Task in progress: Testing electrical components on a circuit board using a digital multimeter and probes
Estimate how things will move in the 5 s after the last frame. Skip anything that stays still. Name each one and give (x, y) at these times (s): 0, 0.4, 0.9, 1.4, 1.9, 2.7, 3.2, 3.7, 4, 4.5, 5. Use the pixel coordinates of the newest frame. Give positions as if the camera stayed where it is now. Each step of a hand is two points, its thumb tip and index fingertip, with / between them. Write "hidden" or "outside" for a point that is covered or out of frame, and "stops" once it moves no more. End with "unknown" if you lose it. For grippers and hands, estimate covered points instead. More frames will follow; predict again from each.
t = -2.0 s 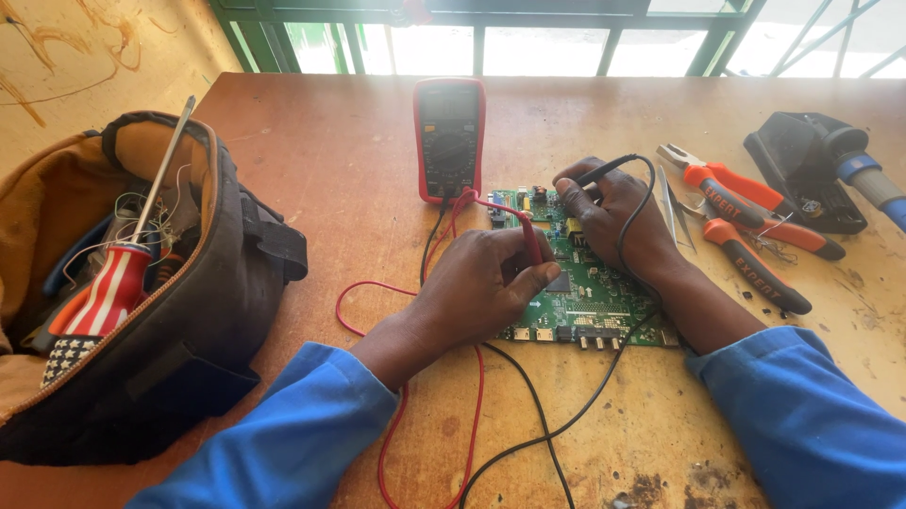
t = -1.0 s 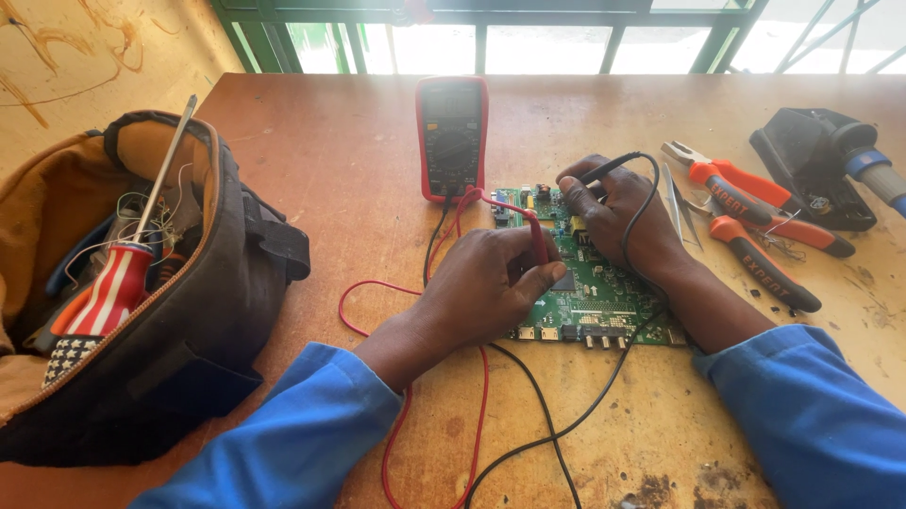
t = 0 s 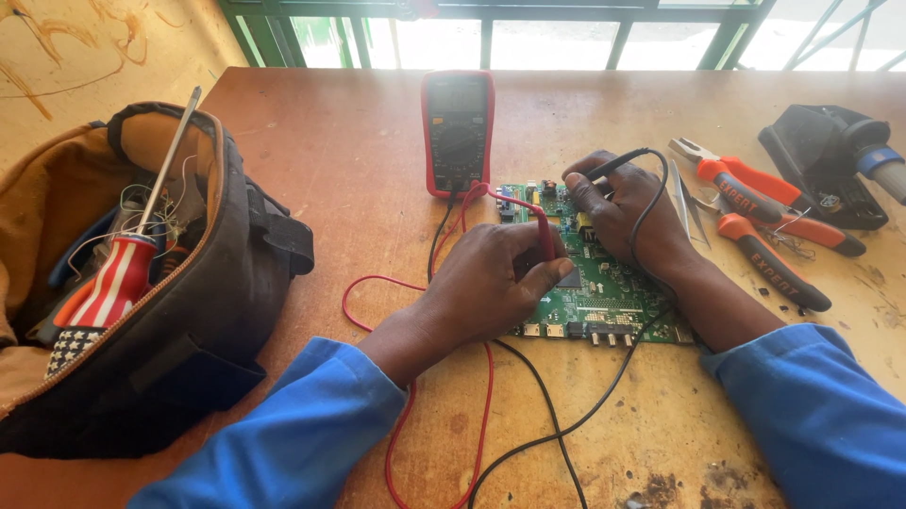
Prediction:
red multimeter probe: (546, 240) (545, 240) (546, 239) (544, 237) (542, 236) (542, 239) (523, 224) (518, 222) (532, 214) stops
black multimeter probe: (596, 173) (596, 172) (595, 173) (597, 171) (596, 171) (609, 163) (637, 186) (672, 217) (667, 216) (649, 227) (631, 245)
left hand: (563, 258)/(565, 265) (563, 258)/(563, 265) (563, 257)/(566, 263) (558, 258)/(561, 257) (556, 259)/(557, 257) (565, 263)/(562, 266) (553, 232)/(549, 239) (554, 229)/(549, 217) (568, 219)/(562, 220) (563, 217)/(562, 221) (560, 218)/(554, 223)
right hand: (572, 172)/(567, 176) (572, 171)/(567, 176) (571, 172)/(567, 175) (567, 171)/(564, 174) (567, 170)/(563, 171) (568, 165)/(567, 174) (599, 193)/(596, 208) (631, 229)/(618, 226) (629, 228)/(616, 236) (617, 235)/(599, 234) (601, 252)/(579, 231)

